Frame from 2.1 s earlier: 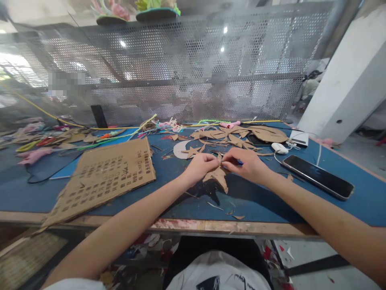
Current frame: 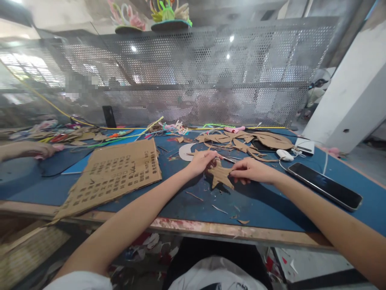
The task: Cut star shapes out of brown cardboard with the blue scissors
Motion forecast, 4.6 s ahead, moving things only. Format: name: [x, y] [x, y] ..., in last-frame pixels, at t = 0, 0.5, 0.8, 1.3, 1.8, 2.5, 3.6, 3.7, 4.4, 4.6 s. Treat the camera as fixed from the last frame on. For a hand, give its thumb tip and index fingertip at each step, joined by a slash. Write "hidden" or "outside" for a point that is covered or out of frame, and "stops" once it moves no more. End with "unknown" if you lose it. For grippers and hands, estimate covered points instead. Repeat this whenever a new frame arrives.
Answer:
larger brown cardboard star: [220, 175] [216, 182] [216, 168] [226, 153] [232, 151] [225, 148] [228, 153] [215, 146] [204, 138] [205, 141]
smaller brown cardboard star: [199, 154] [199, 154] [199, 154] [203, 145] [206, 143] [221, 148] [225, 152] [214, 146] [203, 140] [204, 143]
blue-handled scissors: [242, 162] [242, 162] [242, 162] [242, 162] [242, 162] hidden hidden [244, 161] [242, 152] [240, 157]
right hand: [230, 178]/[233, 182] [227, 181]/[225, 180] [228, 169]/[229, 172] [235, 155]/[237, 155] [241, 149]/[242, 147] [232, 157]/[234, 155] [228, 160]/[230, 161] [240, 165]/[241, 155] [235, 160]/[237, 163] [233, 166]/[235, 167]

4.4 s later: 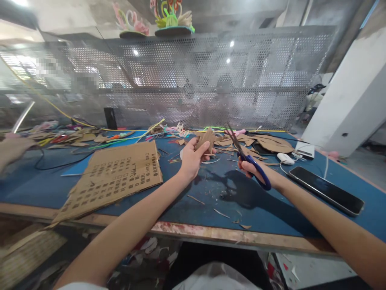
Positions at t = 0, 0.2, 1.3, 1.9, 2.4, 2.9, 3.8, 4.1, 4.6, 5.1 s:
larger brown cardboard star: [206, 141] [208, 144] [211, 147] [204, 141] [228, 157] [229, 155] [216, 151] [205, 145] [201, 137] [204, 141]
smaller brown cardboard star: [206, 143] [206, 145] [210, 148] [204, 144] [208, 154] stops
blue-handled scissors: [244, 155] [242, 160] [243, 167] [246, 160] [246, 169] [246, 169] [244, 166] [247, 158] [243, 159] [241, 167]
left hand: [211, 143]/[207, 140] [214, 145]/[209, 144] [216, 150]/[205, 146] [208, 142]/[201, 142] [228, 161]/[230, 160] [227, 160]/[229, 157] [216, 150]/[213, 149] [206, 139]/[202, 142] [200, 132]/[198, 133] [203, 135]/[199, 137]
right hand: [237, 163]/[239, 166] [235, 169]/[237, 170] [233, 175]/[242, 177] [235, 162]/[243, 166] [236, 162]/[235, 161] [235, 162]/[233, 166] [248, 172]/[251, 168] [246, 163]/[250, 162] [235, 165]/[244, 164] [232, 172]/[245, 171]

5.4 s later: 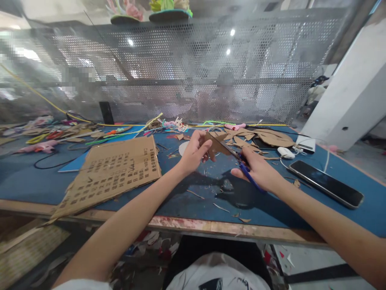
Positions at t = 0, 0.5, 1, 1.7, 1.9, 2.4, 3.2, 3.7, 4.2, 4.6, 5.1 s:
larger brown cardboard star: [212, 144] [218, 145] [220, 147] [221, 148] [214, 140] [220, 152] [226, 167] [229, 154] [228, 154] [227, 157] [210, 144]
left hand: [213, 139]/[206, 140] [217, 143]/[209, 143] [218, 145]/[210, 144] [221, 145]/[212, 147] [210, 134]/[202, 137] [221, 146]/[214, 148] [229, 160]/[230, 158] [228, 158]/[223, 152] [216, 142]/[220, 143] [230, 160]/[224, 159] [216, 149]/[206, 143]
right hand: [230, 168]/[237, 161] [231, 175]/[239, 160] [229, 178]/[240, 164] [227, 176]/[239, 166] [229, 170]/[239, 161] [235, 157]/[233, 155] [231, 161]/[231, 166] [240, 147]/[250, 156] [233, 156]/[235, 161] [232, 157]/[233, 159] [245, 168]/[247, 164]

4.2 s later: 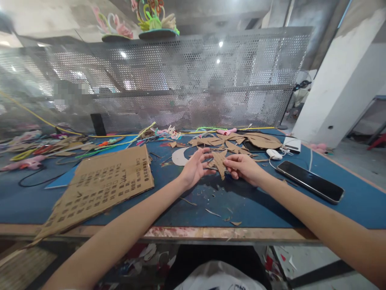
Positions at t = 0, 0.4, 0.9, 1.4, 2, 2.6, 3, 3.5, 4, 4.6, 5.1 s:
larger brown cardboard star: [218, 160] [218, 163] [201, 151] [200, 158] [209, 156] [208, 158] [211, 159] [214, 160] [217, 158] [224, 154] [227, 146]
blue-handled scissors: [234, 172] [234, 172] [232, 171] [231, 171] [227, 164] [225, 166] [227, 167] [226, 166] [240, 165] [238, 168] [238, 168]
left hand: [206, 149]/[210, 150] [220, 166]/[216, 164] [207, 156]/[197, 151] [205, 157]/[206, 155] [216, 156]/[218, 179] [216, 156]/[215, 182] [220, 159]/[219, 185] [221, 160]/[219, 185] [218, 157]/[209, 182] [204, 149]/[201, 164] [198, 159]/[194, 162]
right hand: [222, 162]/[226, 166] [222, 163]/[224, 165] [238, 172]/[239, 168] [238, 177]/[239, 176] [233, 167]/[217, 181] [231, 168]/[225, 183] [233, 165]/[225, 184] [228, 159]/[229, 186] [240, 167]/[247, 167] [229, 157]/[234, 159] [232, 153]/[236, 153]

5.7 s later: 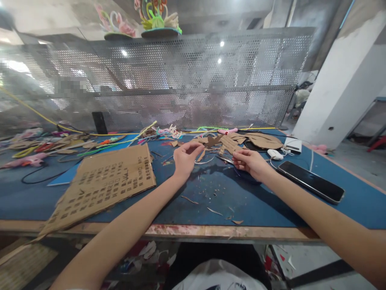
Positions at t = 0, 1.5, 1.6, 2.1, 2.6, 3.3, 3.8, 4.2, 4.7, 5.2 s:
larger brown cardboard star: [229, 147] [224, 152] stops
smaller brown cardboard star: [200, 147] [218, 151] [217, 151] [218, 155] [220, 153] [219, 155] [224, 153] [223, 155] stops
left hand: [205, 147]/[203, 146] [215, 156]/[210, 155] [213, 155]/[209, 154] [210, 154]/[206, 150] [213, 151]/[215, 151] [218, 159]/[217, 165] [219, 161]/[217, 151] [215, 162]/[216, 156] [214, 155]/[211, 153] [213, 154]/[210, 153]
right hand: [230, 155]/[234, 156] [222, 166]/[226, 156] [225, 159]/[226, 155] [225, 160]/[229, 161] [223, 161]/[229, 161] [224, 161]/[226, 159] [226, 161]/[226, 161] [229, 162]/[227, 160] [228, 161]/[230, 163] [224, 164]/[226, 158]

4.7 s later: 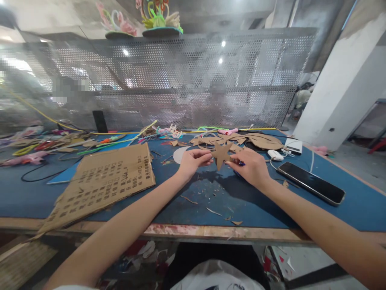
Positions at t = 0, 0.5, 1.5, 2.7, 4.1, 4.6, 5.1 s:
larger brown cardboard star: [221, 154] [222, 154] [228, 160] hidden hidden hidden hidden
smaller brown cardboard star: [221, 155] [220, 154] [215, 172] [213, 174] stops
brown cardboard crescent: hidden hidden [208, 140] [208, 140] [201, 140] [211, 124] [217, 134]
left hand: [213, 155]/[211, 153] [213, 155]/[210, 153] [210, 167]/[208, 166] [209, 169]/[208, 169] [210, 170]/[211, 170] stops
right hand: [228, 161]/[230, 163] [224, 165]/[225, 159] [237, 163]/[240, 167] unknown

